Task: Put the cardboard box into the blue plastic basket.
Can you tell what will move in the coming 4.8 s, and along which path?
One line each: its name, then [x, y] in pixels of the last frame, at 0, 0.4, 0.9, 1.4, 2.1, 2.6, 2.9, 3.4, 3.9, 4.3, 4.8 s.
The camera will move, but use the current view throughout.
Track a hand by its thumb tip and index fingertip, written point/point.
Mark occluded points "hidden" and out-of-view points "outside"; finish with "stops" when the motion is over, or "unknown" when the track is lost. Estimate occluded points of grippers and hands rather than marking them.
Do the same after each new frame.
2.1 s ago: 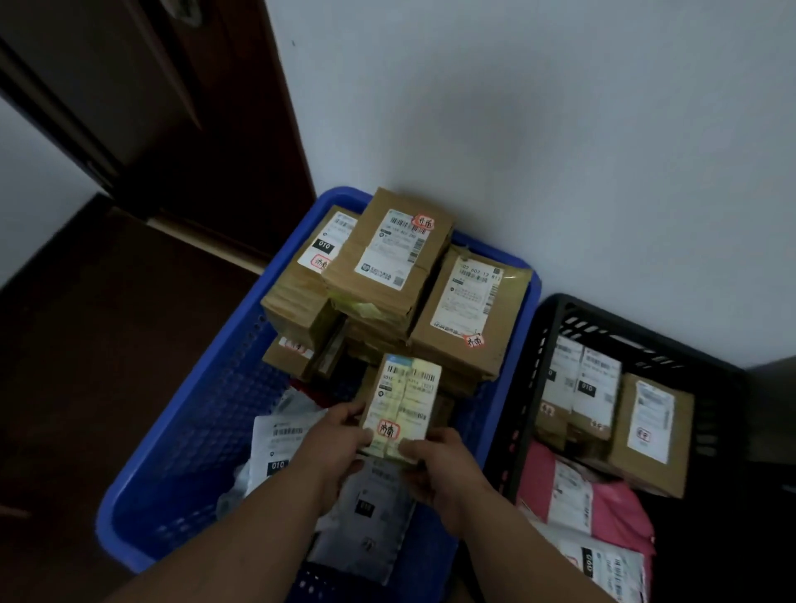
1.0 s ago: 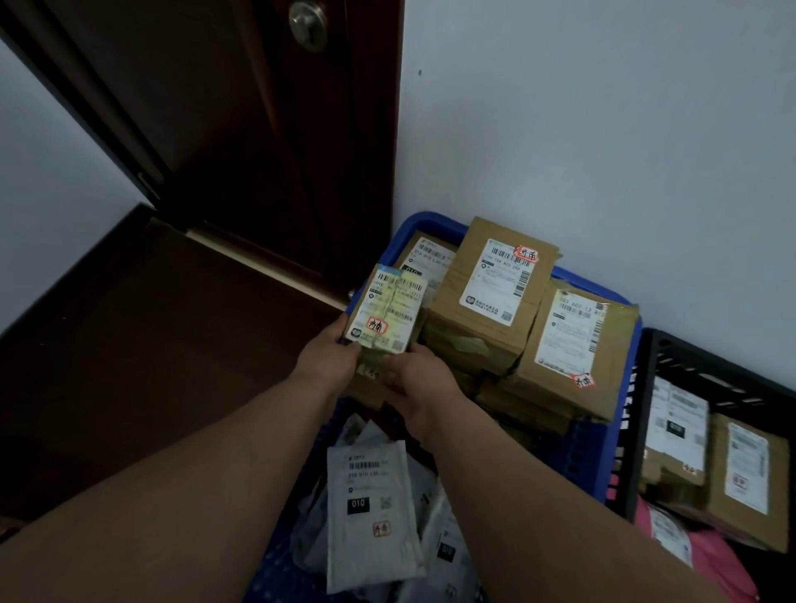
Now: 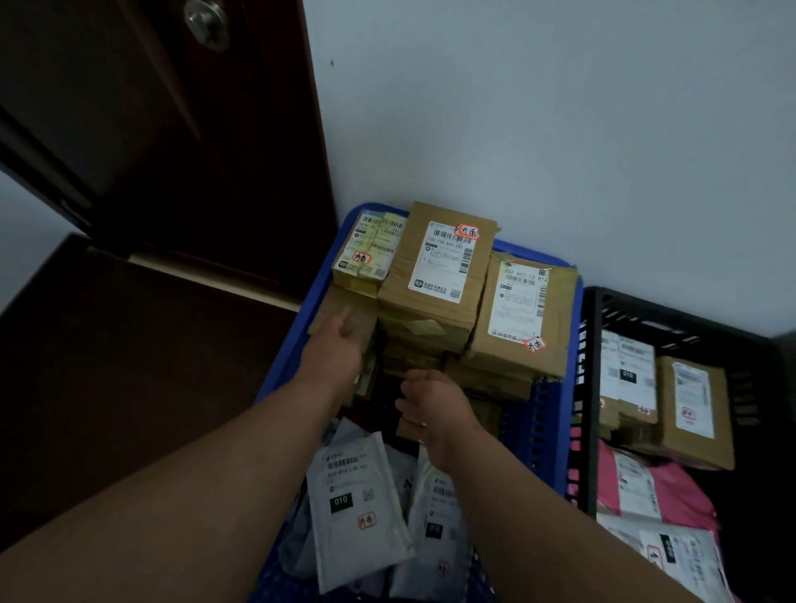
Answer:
left hand: [355, 334]/[344, 300] [411, 401]/[400, 377] outside outside outside outside outside outside outside outside outside
right hand: [404, 388]/[403, 376] [456, 407]/[450, 412] outside outside outside outside outside outside outside outside outside

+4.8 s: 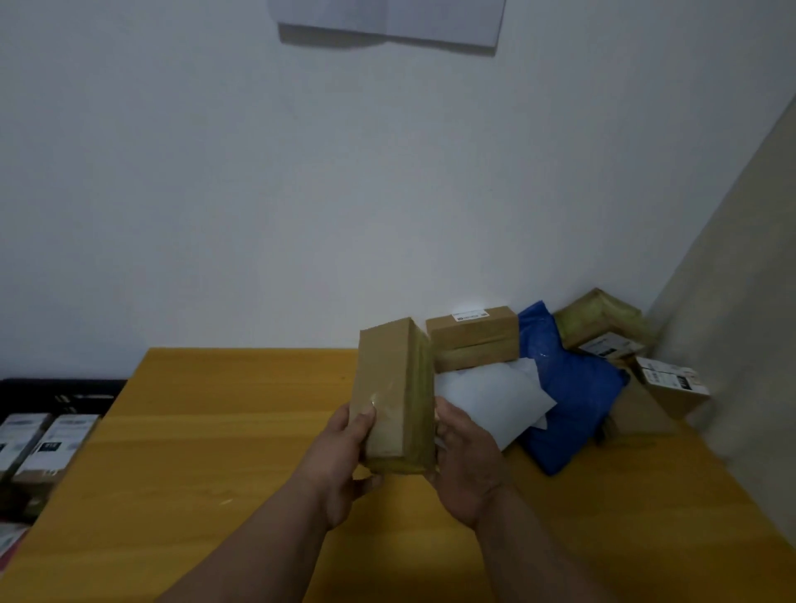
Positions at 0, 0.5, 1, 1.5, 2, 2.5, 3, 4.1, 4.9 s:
narrow cardboard box with long white label: [394, 395] [400, 407] [458, 428] [457, 436] [289, 469] outside outside outside outside
left hand: [372, 404]/[378, 398] [388, 414]/[385, 411] [418, 431]/[422, 430] [418, 438]/[434, 446] [288, 501]/[287, 491] outside outside outside outside
right hand: [429, 405]/[417, 399] [425, 425]/[417, 410] [478, 454]/[466, 416] [481, 469]/[466, 426] [308, 498]/[309, 447] outside outside outside outside

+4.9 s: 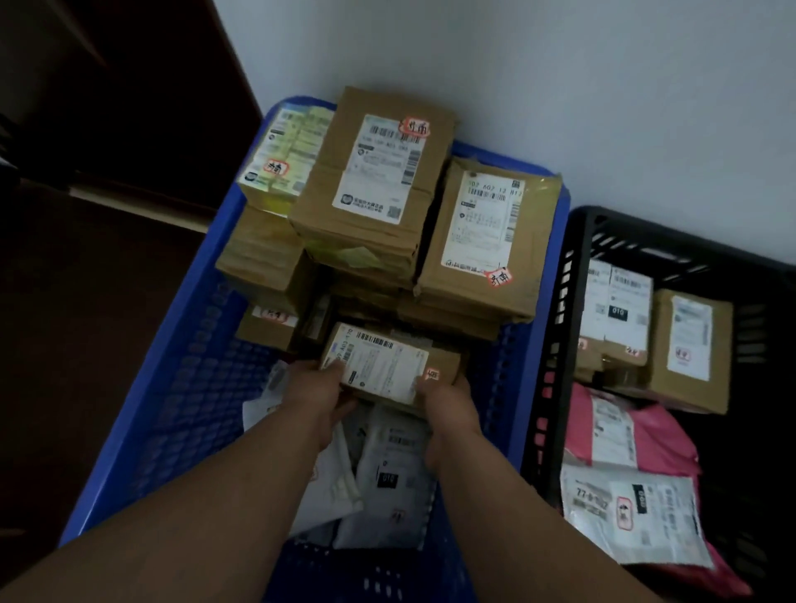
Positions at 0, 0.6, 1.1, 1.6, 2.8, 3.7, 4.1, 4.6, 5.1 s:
narrow cardboard box with long white label: [391, 368] [425, 356] [429, 360] [428, 370] stops
left hand: [342, 363]/[344, 363] [385, 372]/[387, 350] [396, 411]/[390, 385] [474, 523]/[461, 487] outside outside outside outside outside
right hand: [416, 379]/[447, 367] [419, 389]/[437, 368] [429, 416]/[428, 390] [564, 534]/[569, 482] outside outside outside outside outside

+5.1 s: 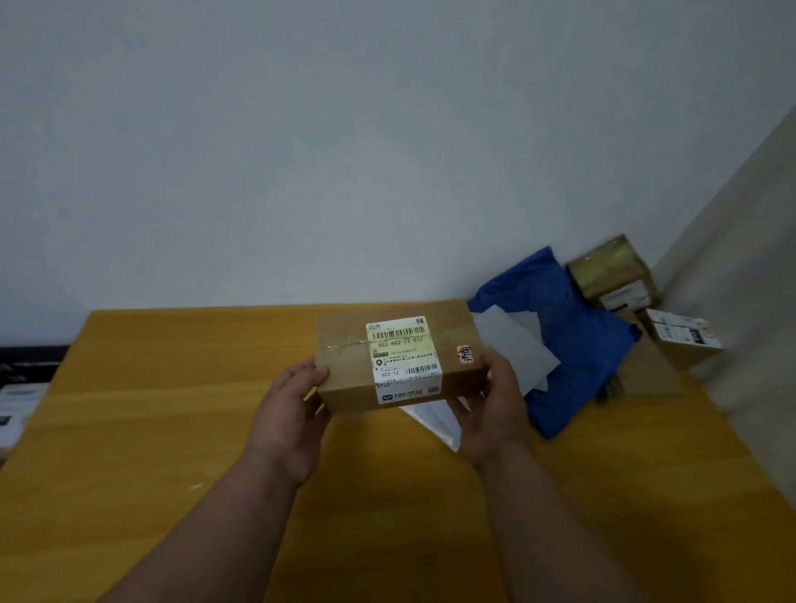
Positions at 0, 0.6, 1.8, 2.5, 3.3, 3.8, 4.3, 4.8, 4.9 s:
cardboard box with yellowish label: [399, 356] [284, 367] outside outside outside outside outside outside outside
left hand: [326, 375]/[321, 360] [196, 386]/[191, 382] outside outside outside outside outside outside outside
right hand: [474, 356]/[463, 350] [353, 393]/[364, 385] outside outside outside outside outside outside outside

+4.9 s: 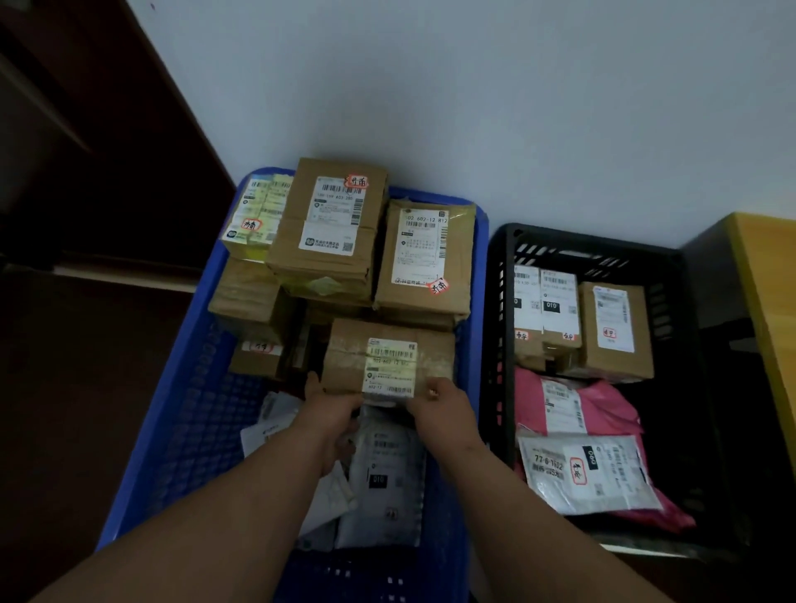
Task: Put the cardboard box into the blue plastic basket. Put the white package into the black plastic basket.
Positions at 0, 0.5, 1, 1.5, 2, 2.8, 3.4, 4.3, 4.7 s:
left hand: [373, 396]/[317, 371] [437, 407]/[407, 371] outside outside outside outside outside outside outside
right hand: [411, 398]/[418, 378] [498, 430]/[497, 407] outside outside outside outside outside outside outside

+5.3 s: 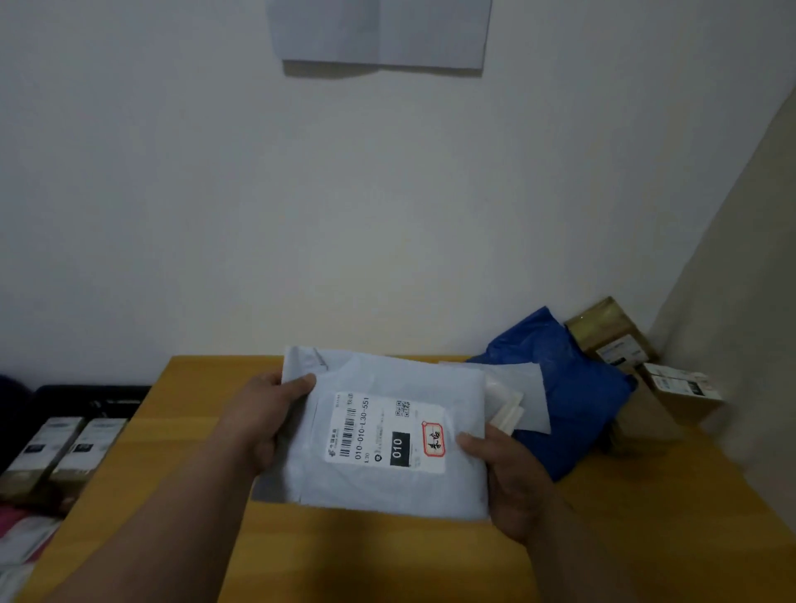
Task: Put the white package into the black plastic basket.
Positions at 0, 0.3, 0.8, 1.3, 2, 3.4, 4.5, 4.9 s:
larger white mailer package: [376, 435] [356, 413] [137, 468] [15, 532] [1, 573] outside stops
smaller white mailer package: [420, 406] [420, 406] [420, 406] [420, 406] [420, 406] [420, 406] [448, 404] [426, 388]
left hand: [314, 378]/[318, 379] [232, 407]/[200, 428] [40, 487]/[39, 471] outside outside [229, 523]/[240, 506] [389, 433]/[380, 432] [385, 422]/[377, 423]
right hand: [450, 438]/[434, 424] [400, 448]/[393, 421] [182, 484]/[184, 471] [29, 549]/[55, 492] [1, 569]/[20, 544] [299, 581]/[304, 571] [436, 448]/[446, 408] [443, 396]/[441, 400]

